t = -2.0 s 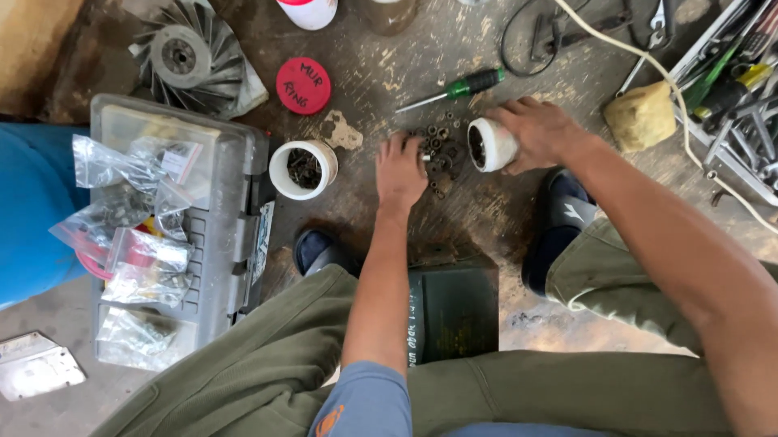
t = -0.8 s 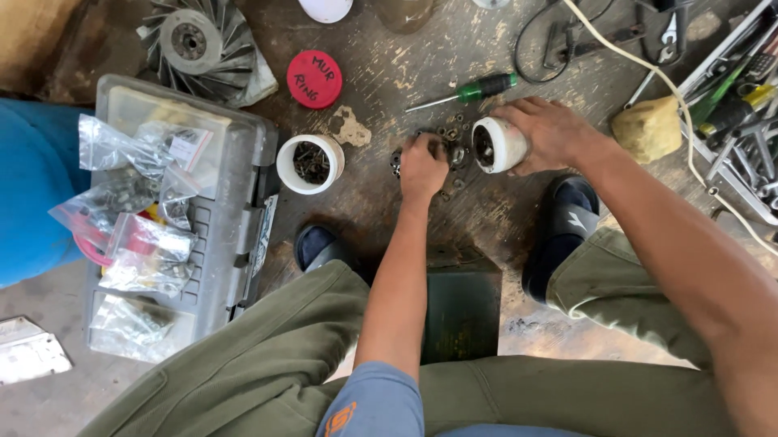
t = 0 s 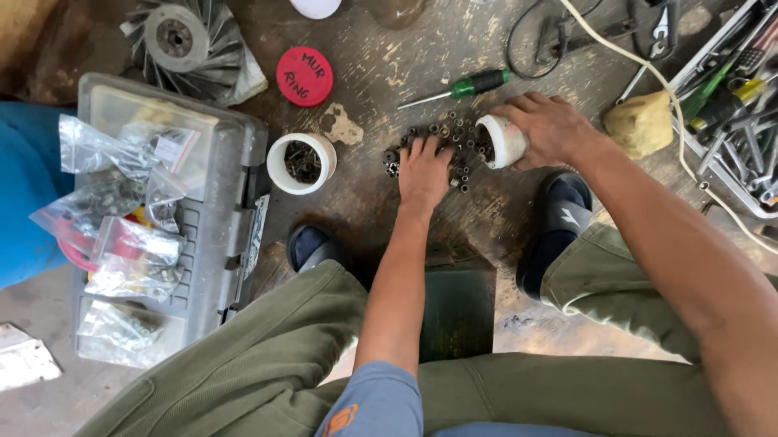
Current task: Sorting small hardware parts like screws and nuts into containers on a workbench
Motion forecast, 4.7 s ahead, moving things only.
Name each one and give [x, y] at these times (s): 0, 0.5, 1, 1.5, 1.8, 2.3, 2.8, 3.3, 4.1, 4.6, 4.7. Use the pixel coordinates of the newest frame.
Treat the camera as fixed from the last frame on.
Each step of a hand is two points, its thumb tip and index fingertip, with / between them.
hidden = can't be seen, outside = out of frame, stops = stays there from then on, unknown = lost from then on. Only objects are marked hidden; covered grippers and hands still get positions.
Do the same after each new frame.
white plastic jar of nuts and washers: [500, 141] [502, 140] [500, 139] [498, 139] [491, 139] [486, 136] [476, 129] [395, 119] [323, 106] [339, 109] [333, 116]
pile of loose nuts and washers: [438, 149] [440, 149] [438, 149] [436, 147] [445, 144] [423, 145] [410, 156] stops
small dark metal part: hidden hidden hidden hidden hidden hidden [342, 106] [183, 182] [237, 237] [235, 222] [237, 217]
left hand: [447, 166]/[445, 153] [436, 169]/[433, 149] [440, 164]/[439, 144] [448, 162]/[445, 147] [448, 159]/[444, 142] [464, 149]/[464, 143] [354, 107]/[344, 92] [198, 177]/[182, 176] [240, 232]/[238, 228] [241, 216]/[237, 208] [240, 210]/[238, 199]
right hand: [517, 169]/[495, 109] [516, 167]/[493, 106] [516, 168]/[494, 107] [513, 169]/[490, 107] [510, 167]/[485, 105] [502, 169]/[481, 101] [495, 158]/[473, 95] [418, 165]/[398, 87] [326, 148]/[338, 70] [355, 145]/[344, 70] [341, 138]/[328, 60]

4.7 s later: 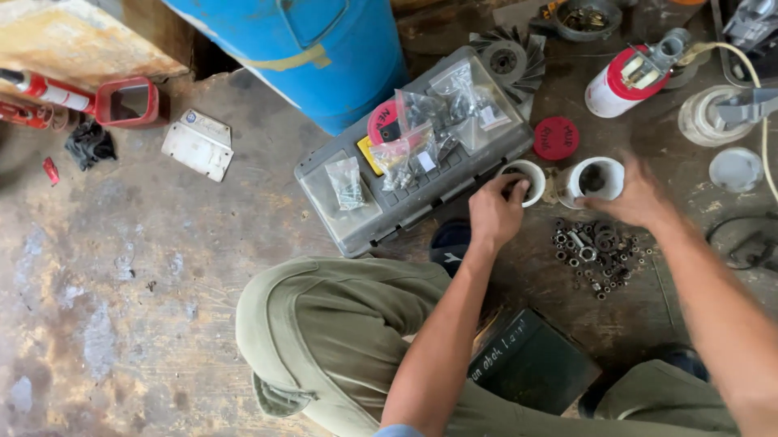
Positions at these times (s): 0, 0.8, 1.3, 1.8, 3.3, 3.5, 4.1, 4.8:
white plastic jar of nuts and washers: [593, 182] [603, 167] stops
small clear bag of silver nuts: [445, 143] [445, 143] [445, 143] [462, 133] [468, 139] [469, 136] [473, 142] [466, 137]
left hand: [523, 187]/[519, 180] [502, 157]/[492, 149] [506, 184]/[480, 149] [473, 173]/[458, 139] [476, 158]/[470, 159] [478, 153]/[472, 149] [478, 157]/[476, 155] [472, 151]/[473, 151]
right hand: [585, 199]/[621, 150] [557, 136]/[548, 125] [519, 119]/[505, 114] [479, 141]/[469, 122] [482, 145]/[486, 144] [480, 148]/[485, 146] [491, 157]/[492, 155] [511, 141]/[506, 129]

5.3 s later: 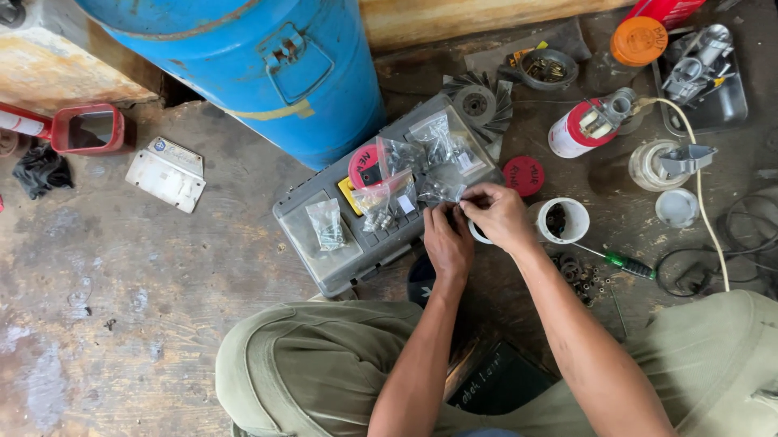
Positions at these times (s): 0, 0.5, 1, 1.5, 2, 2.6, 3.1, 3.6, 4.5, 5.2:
small clear bag of silver nuts: [442, 192] [450, 189] [453, 179] [469, 179] [458, 179] [444, 181] [428, 195] stops
pile of loose nuts and washers: [576, 277] [576, 277] [576, 277] [576, 277] [576, 277] [576, 277] [576, 277] [576, 277] [608, 291] [580, 291]
left hand: [457, 207]/[453, 208] [445, 212]/[445, 208] [444, 207]/[451, 199] [460, 198]/[450, 183] [451, 202]/[441, 188] [431, 202]/[418, 204] [496, 227]/[493, 229] [517, 285]/[520, 282] [569, 258]/[550, 203] [565, 254]/[546, 203]
right hand: [465, 208]/[463, 198] [468, 190]/[469, 180] [470, 178]/[469, 168] [490, 158]/[492, 147] [478, 177]/[479, 168] [459, 179]/[464, 172] [583, 150]/[579, 153] [681, 267]/[678, 264] [614, 294]/[615, 282] [575, 295]/[584, 276]

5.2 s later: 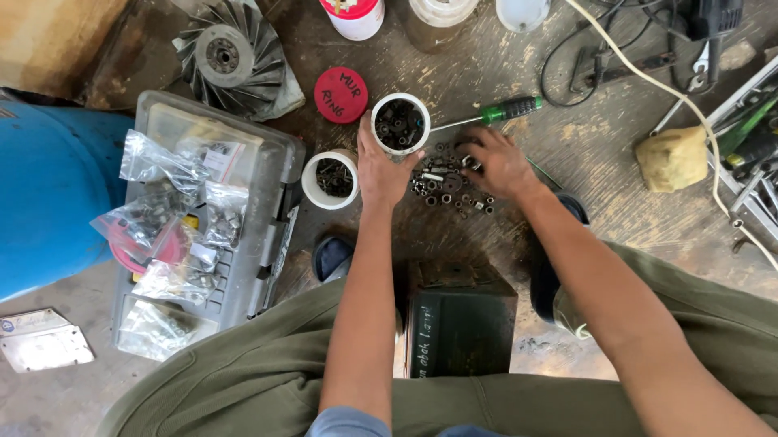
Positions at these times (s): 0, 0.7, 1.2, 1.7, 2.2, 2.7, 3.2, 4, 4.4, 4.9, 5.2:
white plastic jar of nuts and washers: [400, 124] [408, 133] [438, 103] [528, 101] [613, 299] hidden [383, 205] [420, 168] [442, 176] [457, 190] [458, 197]
pile of loose nuts and washers: [450, 181] [454, 181] [460, 197] stops
left hand: [420, 147]/[365, 109] [424, 160]/[380, 113] [437, 154]/[416, 66] unknown
right hand: [462, 175]/[458, 150] [449, 167]/[452, 107] [412, 142]/[461, 47] [405, 183]/outside unknown

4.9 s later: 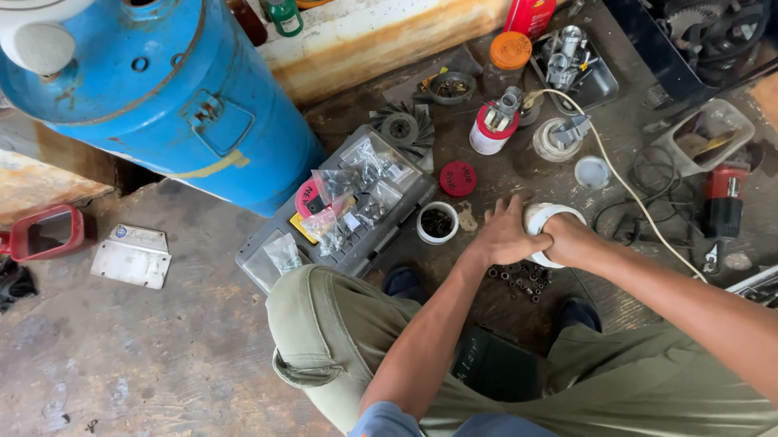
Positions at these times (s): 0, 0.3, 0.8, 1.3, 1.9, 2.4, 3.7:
white plastic jar of nuts and washers: [551, 231] [556, 228] [559, 215] [579, 204] [540, 186] [498, 202] [506, 191]
small silver metal fastener: hidden hidden hidden [577, 208] [576, 197] [575, 190] [499, 173]
left hand: [551, 239]/[530, 193] [554, 234]/[529, 199] [552, 234]/[527, 186] [549, 225]/[526, 173] [519, 202]/[498, 179] [479, 216]/[460, 214] [405, 208]/[375, 192]
right hand: [516, 246]/[521, 253] [530, 239]/[535, 246] [552, 234]/[539, 233] [581, 215]/[567, 189] [568, 180]/[561, 168] [575, 198]/[571, 183] [499, 184]/[495, 168]

